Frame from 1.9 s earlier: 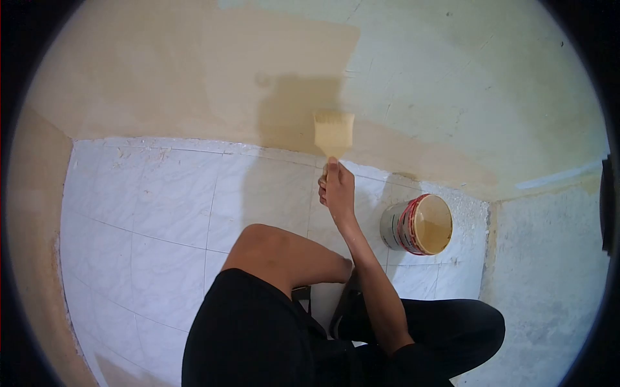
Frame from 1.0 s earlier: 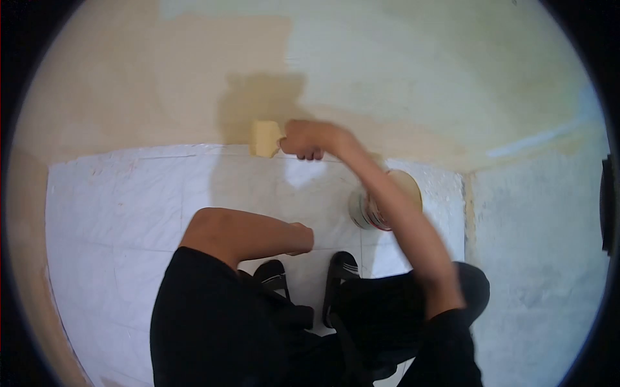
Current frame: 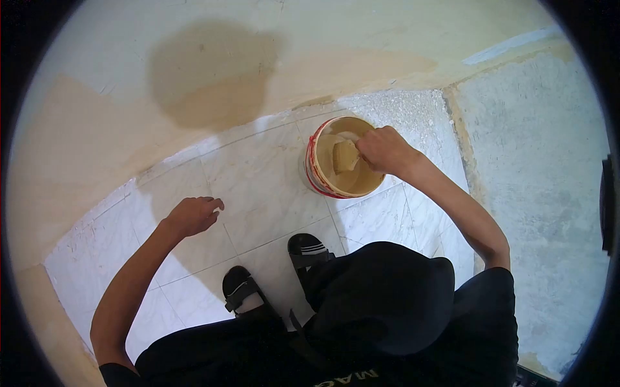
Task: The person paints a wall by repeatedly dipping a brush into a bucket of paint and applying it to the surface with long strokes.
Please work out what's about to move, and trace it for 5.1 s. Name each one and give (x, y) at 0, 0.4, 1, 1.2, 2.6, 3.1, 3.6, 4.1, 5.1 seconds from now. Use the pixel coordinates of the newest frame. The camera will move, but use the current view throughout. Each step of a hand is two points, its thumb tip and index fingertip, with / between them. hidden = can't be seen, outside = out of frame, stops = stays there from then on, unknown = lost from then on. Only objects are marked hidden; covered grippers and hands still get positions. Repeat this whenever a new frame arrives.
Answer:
wide paintbrush coated in beige paint: (348, 154) (347, 157) (363, 162) (375, 166) (250, 98) (85, 90) (99, 83) (227, 25) (104, 108)
left hand: (213, 216)/(217, 211) (211, 205)/(215, 200) (202, 196)/(205, 190) (200, 197)/(203, 190) (197, 204)/(199, 200) (219, 189)/(223, 181) (212, 198)/(214, 192) (213, 191)/(217, 184) (215, 199)/(219, 194)
right hand: (370, 156)/(373, 154) (370, 160)/(371, 160) (391, 165)/(389, 161) (404, 173)/(409, 194) (305, 127)/(297, 114) (112, 91)/(119, 80) (132, 79)/(135, 72) (276, 38)/(277, 32) (134, 106)/(138, 96)

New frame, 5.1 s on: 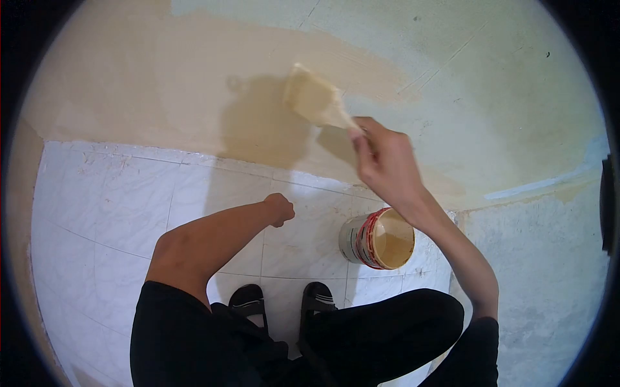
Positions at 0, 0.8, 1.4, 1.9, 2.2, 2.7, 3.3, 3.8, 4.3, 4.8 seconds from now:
wide paintbrush coated in beige paint: (324, 104) (325, 131) (380, 148) (375, 137) (365, 150) (366, 145) (329, 135) (432, 227) (391, 237) (386, 238)
left hand: (275, 220)/(279, 218) (272, 225)/(276, 221) (276, 220)/(279, 218) (271, 220)/(275, 217) (274, 223)/(278, 222) (273, 227)/(277, 226) (279, 227)/(282, 225) (271, 225)/(273, 221) (262, 239)/(264, 233) (274, 241)/(275, 237)
right hand: (360, 133)/(355, 126) (362, 161)/(358, 141) (399, 179)/(401, 167) (386, 170)/(388, 165) (380, 190)/(383, 183) (372, 175)/(376, 177) (346, 162)/(351, 164) (447, 250)/(448, 240) (408, 248)/(407, 242) (400, 247)/(400, 243)

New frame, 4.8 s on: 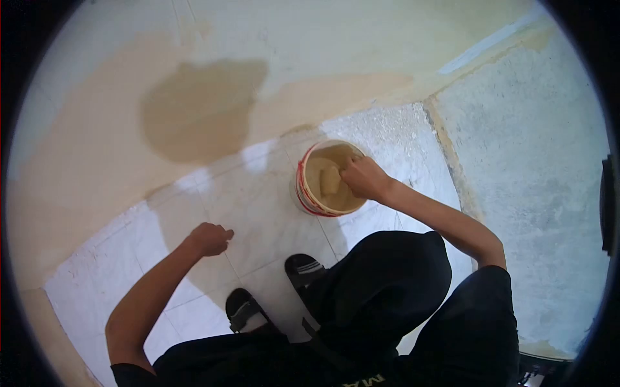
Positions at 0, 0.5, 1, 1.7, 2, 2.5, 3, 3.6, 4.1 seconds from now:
wide paintbrush coated in beige paint: (332, 179) (365, 190) (374, 187) (304, 141) (153, 160) (159, 134) (200, 98) (132, 133) (237, 93)
left hand: (224, 244)/(224, 239) (223, 236)/(223, 228) (218, 238)/(217, 232) (215, 238)/(215, 234) (229, 242)/(232, 237) (231, 239)/(235, 233) (227, 236)/(231, 232) (226, 238)/(228, 234) (223, 232)/(228, 227)
right hand: (353, 181)/(351, 177) (390, 204)/(389, 213) (382, 197)/(382, 214) (341, 157)/(341, 178) (189, 164)/(202, 150) (203, 144)/(182, 125) (248, 119)/(229, 99) (175, 140)/(156, 123) (294, 124)/(267, 94)

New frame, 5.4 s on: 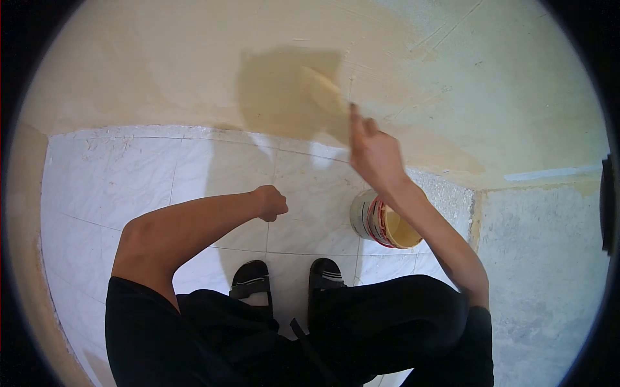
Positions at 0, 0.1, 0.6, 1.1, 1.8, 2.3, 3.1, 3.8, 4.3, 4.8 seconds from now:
wide paintbrush coated in beige paint: (329, 97) (382, 108) (332, 122) (399, 121) (378, 112) (309, 106) (368, 121) (440, 212) (402, 215) (408, 215)
right hand: (361, 147)/(355, 108) (399, 158)/(400, 123) (367, 152)/(366, 134) (423, 164)/(419, 133) (394, 157)/(395, 120) (339, 139)/(338, 124) (365, 157)/(369, 149) (456, 236)/(455, 231) (419, 224)/(419, 222) (421, 225)/(422, 219)

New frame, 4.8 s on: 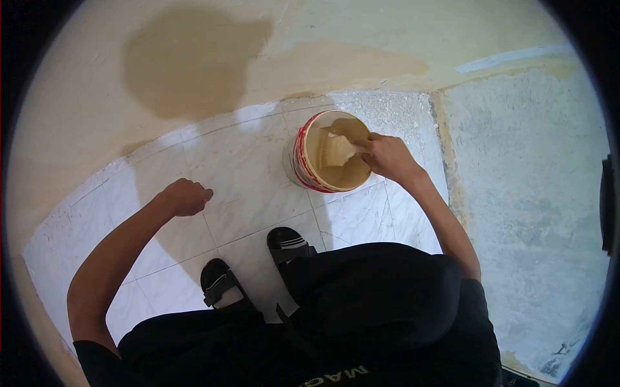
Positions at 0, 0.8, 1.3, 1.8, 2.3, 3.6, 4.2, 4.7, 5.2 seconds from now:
wide paintbrush coated in beige paint: (343, 149) (358, 170) (363, 167) (284, 1) outside outside (176, 2) (412, 27) (363, 8)
right hand: (364, 155)/(363, 146) (377, 190)/(367, 205) (378, 192)/(369, 202) (358, 27)/(370, 23) outside outside (252, 7)/outside (443, 73)/(447, 66) (388, 43)/(397, 53)

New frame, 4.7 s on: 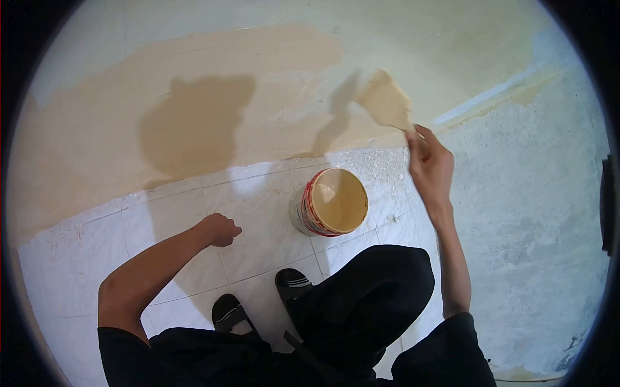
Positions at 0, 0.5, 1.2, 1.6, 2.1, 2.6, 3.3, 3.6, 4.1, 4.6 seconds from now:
wide paintbrush coated in beige paint: (390, 105) (358, 91) (345, 118) (259, 133) (308, 138) (341, 131) (331, 97) (301, 146) (286, 144) (287, 118)
right hand: (411, 136)/(414, 130) (374, 117)/(381, 124) (367, 152)/(368, 143) (283, 158)/(285, 153) (329, 164)/(330, 162) (353, 150)/(353, 153) (333, 133)/(342, 122) (311, 168)/(311, 162) (294, 163)/(294, 162) (283, 149)/(286, 157)

